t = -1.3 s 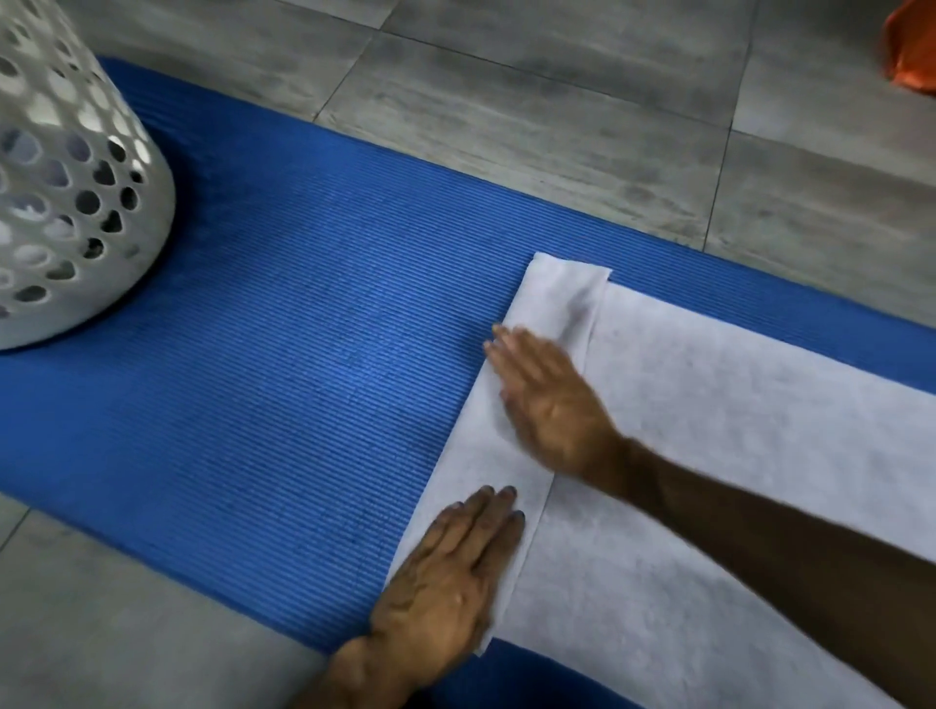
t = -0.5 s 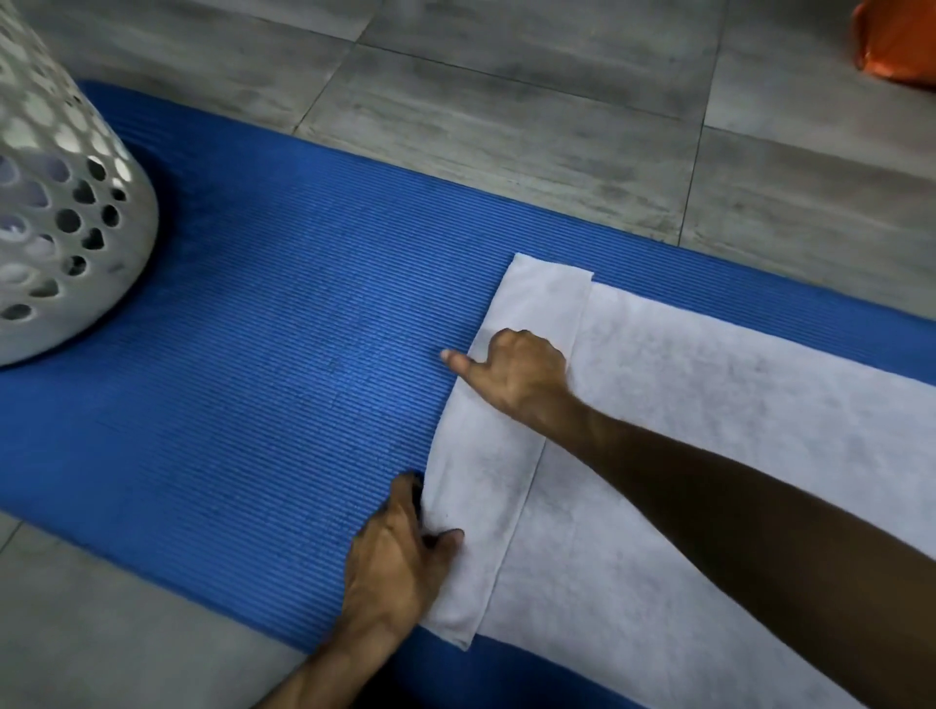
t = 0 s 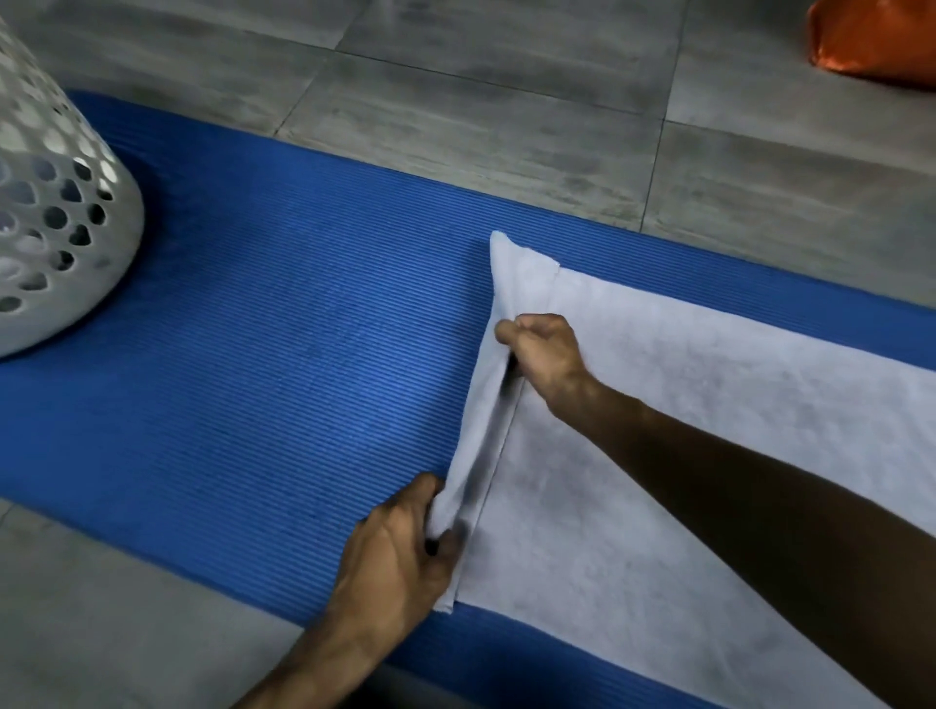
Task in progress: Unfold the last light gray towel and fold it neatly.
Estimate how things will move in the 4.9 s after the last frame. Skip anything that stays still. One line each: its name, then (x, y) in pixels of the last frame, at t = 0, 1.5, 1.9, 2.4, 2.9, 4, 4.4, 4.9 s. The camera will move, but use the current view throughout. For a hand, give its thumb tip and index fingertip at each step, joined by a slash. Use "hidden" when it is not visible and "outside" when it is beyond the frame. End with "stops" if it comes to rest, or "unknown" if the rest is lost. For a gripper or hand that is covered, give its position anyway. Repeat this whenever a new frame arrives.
light gray towel: (695, 468) (763, 502) (754, 497) (754, 497) (811, 522) outside outside (919, 569)
left hand: (463, 531)/(455, 501) (524, 610)/(549, 564) (556, 546)/(566, 486) (554, 546)/(569, 481) (534, 509)/(506, 516) (697, 625)/(712, 591) (764, 683)/(711, 604) (745, 656)/(719, 622)
right hand: (504, 334)/(518, 351) (619, 331)/(625, 301) (545, 411)/(541, 366) (544, 322)/(569, 274) (515, 390)/(540, 393) (726, 487)/(733, 470) (719, 560)/(720, 570) (726, 364)/(723, 345)

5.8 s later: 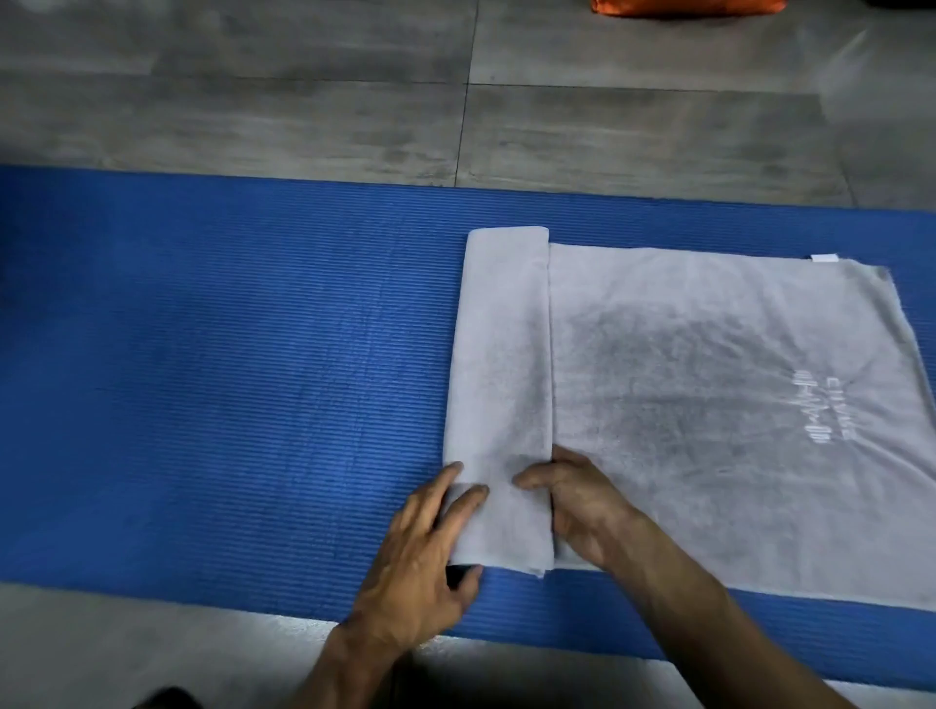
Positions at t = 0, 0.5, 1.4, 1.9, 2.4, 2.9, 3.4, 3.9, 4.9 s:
light gray towel: (684, 409) (693, 416) (661, 395) (689, 410) (759, 418) (756, 420) (758, 428) (686, 457) (582, 454)
left hand: (477, 564)/(479, 492) (499, 491)/(498, 473) (532, 461)/(531, 410) (493, 466)/(467, 472) (658, 515)/(646, 452) (602, 508)/(575, 495) (592, 512)/(589, 503) (466, 466)/(466, 461) (375, 423)/(343, 429)
right hand: (511, 490)/(499, 464) (533, 421)/(523, 400) (464, 276)/(488, 233) (462, 340)/(475, 352) (625, 331)/(628, 340) (642, 467)/(637, 471) (643, 524)/(622, 498) (573, 558)/(569, 571) (591, 378)/(590, 376)

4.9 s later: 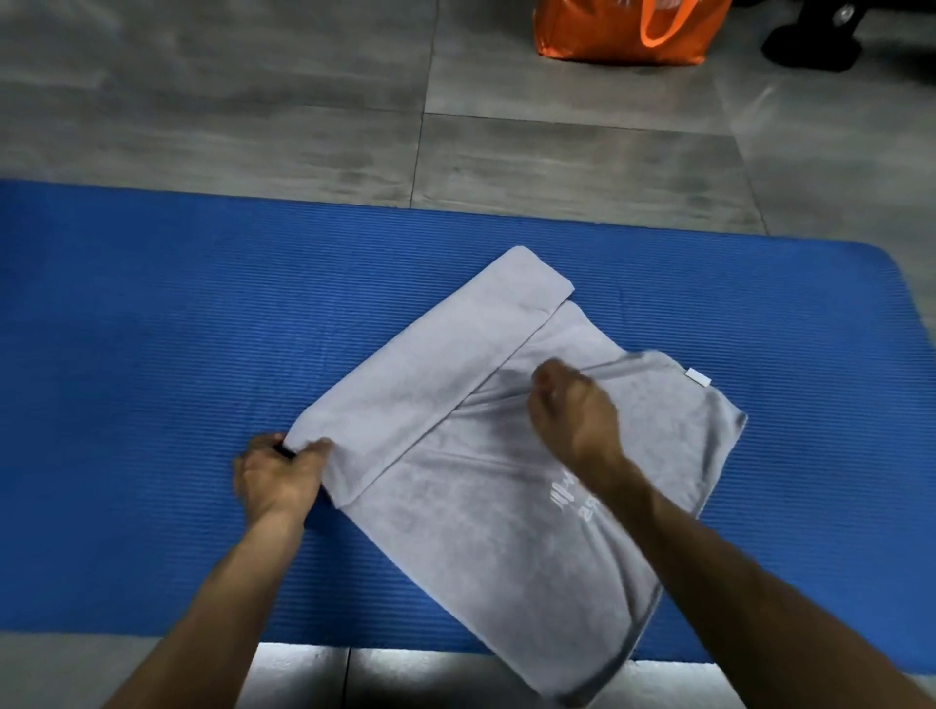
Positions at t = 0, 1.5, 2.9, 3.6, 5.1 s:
light gray towel: (526, 460) (488, 386) (489, 401) (493, 403) (501, 402)
left hand: (326, 437)/(293, 444) (427, 607)/(426, 547) (336, 330)/(309, 331) (316, 334)/(291, 320) (333, 305)/(322, 290)
right hand: (535, 388)/(535, 387) (594, 446)/(602, 414) (551, 255)/(567, 234) (559, 254)/(565, 245) (530, 242)/(527, 228)

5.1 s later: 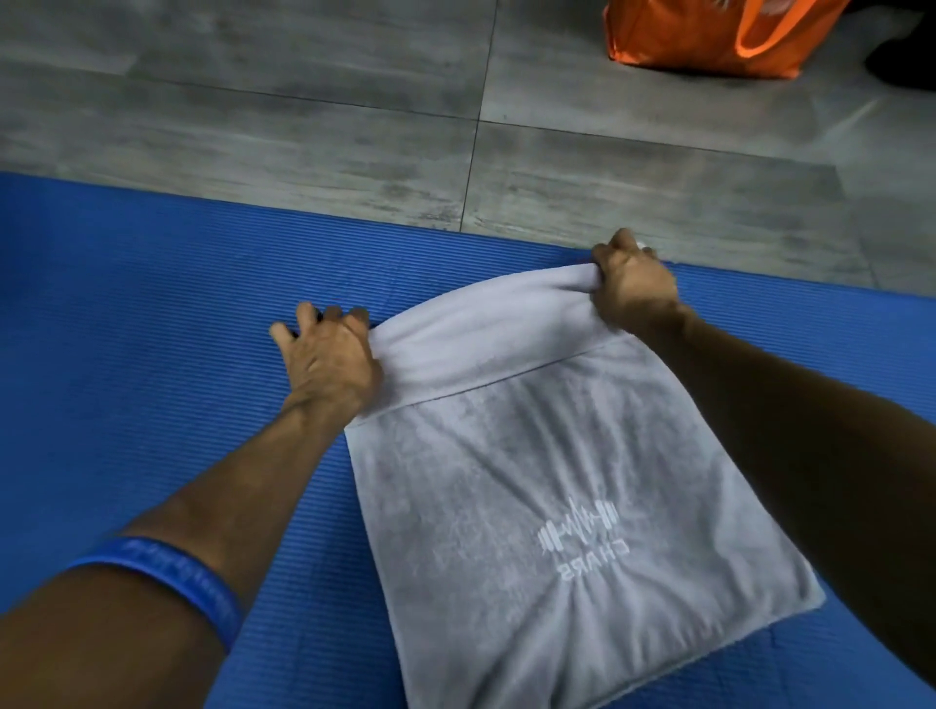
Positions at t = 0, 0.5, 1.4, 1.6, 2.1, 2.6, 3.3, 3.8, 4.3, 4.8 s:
light gray towel: (563, 482) (586, 537) (569, 537) (575, 534) (570, 532) (589, 563) (632, 661) (625, 644) stops
left hand: (371, 350)/(358, 331) (373, 482)/(377, 461) (425, 522)/(434, 464) (413, 484)/(421, 440) (396, 474)/(383, 411) (401, 520)/(390, 488) outside/(432, 676) (418, 617)/(391, 615) (453, 618)/(433, 600) (436, 599)/(434, 593)
right hand: (604, 285)/(600, 267) (716, 372)/(708, 348) (665, 405)/(648, 377) (666, 391)/(650, 343) (672, 398)/(661, 355) (768, 443)/(766, 423) (842, 578)/(856, 572) (838, 557)/(813, 570) (816, 534)/(781, 545) (805, 555)/(775, 558)

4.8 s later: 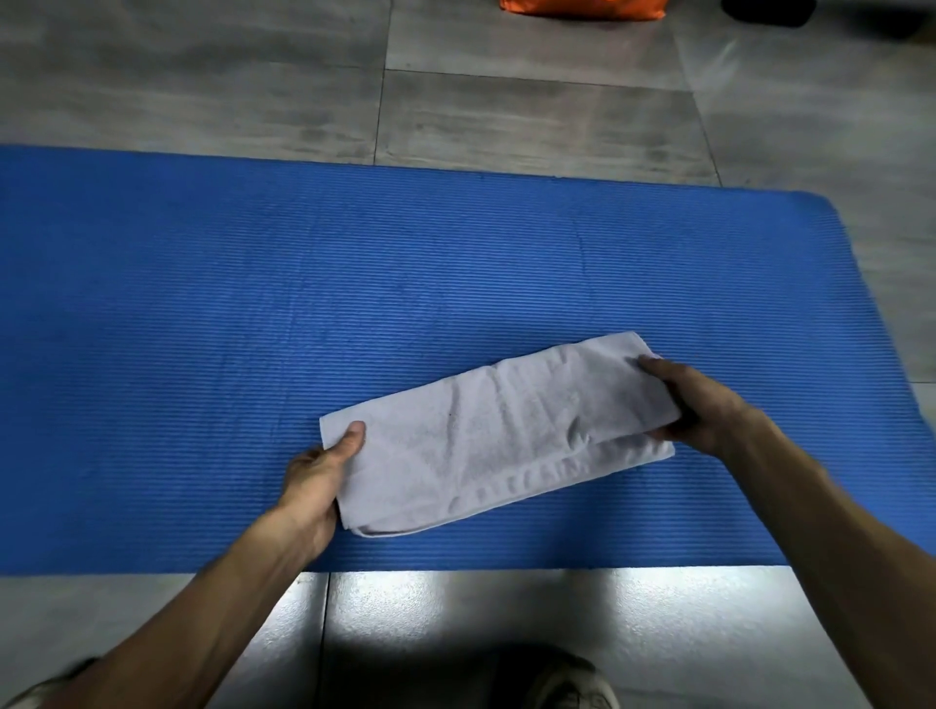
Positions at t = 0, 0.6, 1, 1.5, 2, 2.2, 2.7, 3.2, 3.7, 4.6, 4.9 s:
light gray towel: (500, 434) (504, 443) (503, 441) (503, 441) (505, 446) (504, 445) (495, 432) (469, 313) (465, 362) (467, 372) (468, 372)
left hand: (364, 424)/(367, 431) (354, 439)/(356, 441) (397, 442)/(381, 396) (370, 465)/(336, 423) (374, 467)/(352, 456) (382, 468)/(346, 454) (379, 457)/(368, 436) (305, 414)/(344, 402) (370, 442)/(367, 406) (350, 416)/(345, 404) (335, 413)/(340, 410)
right hand: (631, 359)/(622, 375) (660, 412)/(661, 398) (572, 395)/(577, 359) (600, 381)/(618, 361) (630, 383)/(651, 378) (631, 386)/(650, 372) (640, 377)/(639, 376) (630, 278)/(638, 261) (601, 312)/(610, 319) (620, 326)/(625, 320) (622, 323)/(621, 322)

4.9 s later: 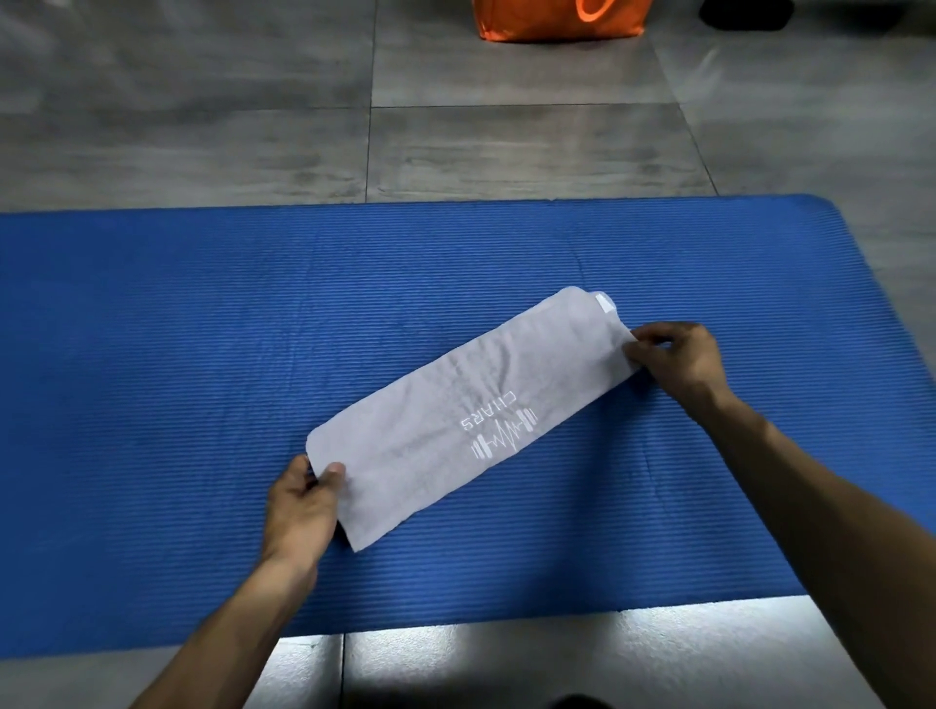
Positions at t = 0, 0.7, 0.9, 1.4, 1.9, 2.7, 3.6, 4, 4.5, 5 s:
light gray towel: (474, 412) (477, 415) (479, 412) (480, 413) (483, 411) (495, 387) (509, 448) (519, 418) stops
left hand: (340, 463)/(345, 459) (338, 456)/(357, 453) (338, 458)/(355, 455) (372, 473)/(331, 424) (376, 458)/(383, 424) (416, 459)/(423, 437) (449, 580)/(469, 539) (469, 421)/(456, 455) (474, 405)/(456, 430) (449, 436)/(487, 404)
right hand: (629, 347)/(628, 346) (615, 358)/(627, 361) (641, 351)/(647, 362) (633, 329)/(639, 336) (565, 352)/(582, 315) (554, 349)/(532, 304) (517, 592)/(510, 539) (555, 433)/(542, 462) (568, 425)/(580, 440) (572, 494)/(549, 432)

